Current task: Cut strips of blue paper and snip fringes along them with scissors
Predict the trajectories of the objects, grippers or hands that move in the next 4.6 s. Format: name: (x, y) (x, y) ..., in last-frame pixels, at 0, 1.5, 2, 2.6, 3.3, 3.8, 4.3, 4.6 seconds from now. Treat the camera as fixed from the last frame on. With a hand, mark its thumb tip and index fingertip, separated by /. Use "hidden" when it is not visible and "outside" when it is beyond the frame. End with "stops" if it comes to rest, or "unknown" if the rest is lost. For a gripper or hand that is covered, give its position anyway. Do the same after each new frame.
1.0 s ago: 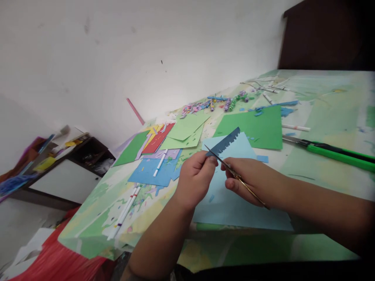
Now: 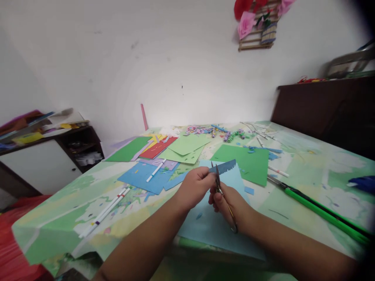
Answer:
left hand: (215, 175)/(213, 185) (214, 174)/(214, 184) (213, 174)/(213, 184) (211, 175)/(211, 182) (210, 177)/(210, 186) (208, 176)/(207, 185) (208, 176)/(209, 185) (205, 174)/(205, 184)
right hand: (212, 193)/(211, 197) (212, 189)/(212, 198) (210, 192)/(213, 198) (211, 193)/(211, 197) (209, 194)/(211, 195) (208, 194)/(207, 193) (208, 198)/(205, 188) (208, 197)/(208, 195)

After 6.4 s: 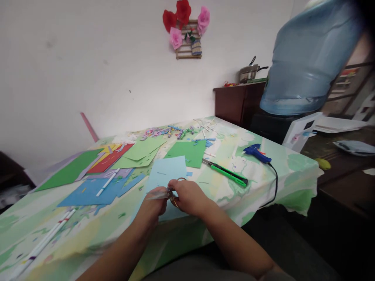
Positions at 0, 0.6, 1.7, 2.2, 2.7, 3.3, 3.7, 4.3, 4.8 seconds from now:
gold-handled scissors: (172, 194) (186, 184) (190, 186) (190, 185) (179, 174) (179, 175) (181, 175) (180, 179) (179, 180)
fringed blue paper strip: (157, 195) (173, 192) (171, 190) (173, 178) (161, 179) (160, 183) (160, 186) (159, 182) (158, 181)
left hand: (168, 192)/(161, 199) (175, 185)/(173, 180) (180, 181)/(180, 184) (178, 178)/(181, 180) (168, 172)/(170, 175) (167, 176)/(169, 177) (166, 176)/(169, 179) (165, 177)/(167, 182) (165, 178)/(167, 183)
right hand: (173, 197)/(167, 188) (175, 186)/(180, 182) (181, 193)/(181, 185) (181, 194)/(180, 184) (172, 183)/(173, 176) (173, 187)/(181, 178) (175, 187)/(182, 178) (173, 189)/(176, 183) (170, 192)/(176, 183)

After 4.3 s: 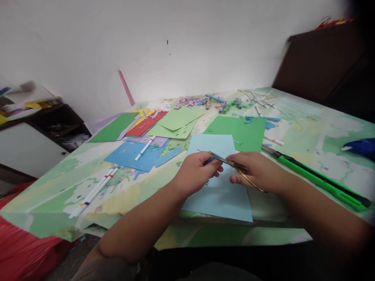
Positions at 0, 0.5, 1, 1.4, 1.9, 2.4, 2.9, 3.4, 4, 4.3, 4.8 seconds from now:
gold-handled scissors: (237, 167) (239, 169) (238, 167) (239, 168) (239, 169) (245, 160) (245, 151) (237, 155) (231, 158) (252, 145) (256, 131)
fringed blue paper strip: (210, 165) (210, 164) (212, 164) (213, 159) (214, 161) (208, 160) (208, 154) (204, 151) (199, 133) (203, 137) (220, 128)
left hand: (221, 161)/(221, 168) (222, 163)/(222, 169) (222, 161)/(223, 170) (218, 161)/(222, 169) (222, 161)/(223, 170) (212, 150)/(216, 155) (212, 150)/(213, 146) (208, 144)/(206, 145) (199, 127)/(198, 131) (204, 127)/(207, 129) (221, 114)/(223, 123)
right hand: (226, 179)/(226, 170) (228, 184)/(227, 170) (230, 184)/(230, 168) (227, 182)/(224, 164) (228, 185)/(229, 168) (232, 169)/(229, 156) (232, 152)/(230, 151) (224, 156)/(225, 149) (214, 156)/(218, 146) (232, 147)/(231, 138) (234, 138)/(237, 136)

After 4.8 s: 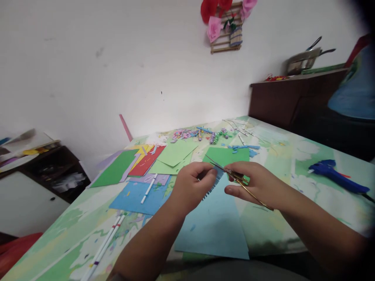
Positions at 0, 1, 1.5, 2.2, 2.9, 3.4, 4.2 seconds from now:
gold-handled scissors: (237, 180) (235, 176) (256, 171) (278, 202) (258, 203) (254, 185) (260, 171)
fringed blue paper strip: (213, 181) (224, 175) (217, 164) (222, 164) (223, 172) (227, 186) (221, 193)
left hand: (212, 171)/(215, 176) (216, 171)/(223, 174) (215, 159)/(216, 162) (226, 158)/(221, 159) (227, 170)/(222, 171) (229, 185)/(227, 188) (229, 190)/(222, 193)
right hand: (223, 188)/(226, 181) (226, 196)/(225, 178) (245, 180)/(239, 160) (264, 203)/(257, 190) (249, 193)/(238, 195) (234, 185)/(244, 181) (240, 172)/(252, 169)

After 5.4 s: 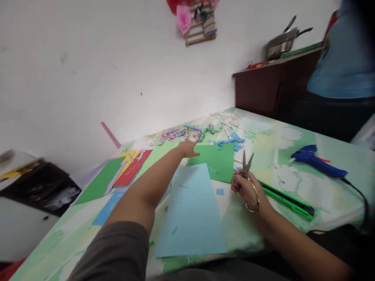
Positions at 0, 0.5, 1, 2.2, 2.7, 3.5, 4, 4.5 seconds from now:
gold-handled scissors: (246, 180) (251, 181) hidden (204, 187) (204, 190) (203, 191) (204, 187) (205, 190)
plain blue paper strip: (152, 205) (152, 205) (158, 199) (176, 193) (174, 198) (173, 200) (176, 191) (168, 189)
left hand: (199, 156)/(197, 142) (167, 210)/(166, 188) (159, 200)/(155, 198) (187, 186)/(191, 189) (186, 187)/(191, 192) (185, 188)/(189, 196) (186, 192)/(187, 193) (178, 184)/(181, 189)

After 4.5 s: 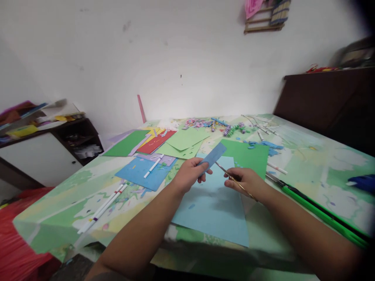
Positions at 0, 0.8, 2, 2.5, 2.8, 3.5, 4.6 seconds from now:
left hand: (211, 163)/(210, 169) (206, 163)/(205, 162) (208, 163)/(206, 168) (211, 167)/(208, 173) (210, 166)/(207, 171) (208, 165)/(206, 169) (207, 163)/(206, 173)

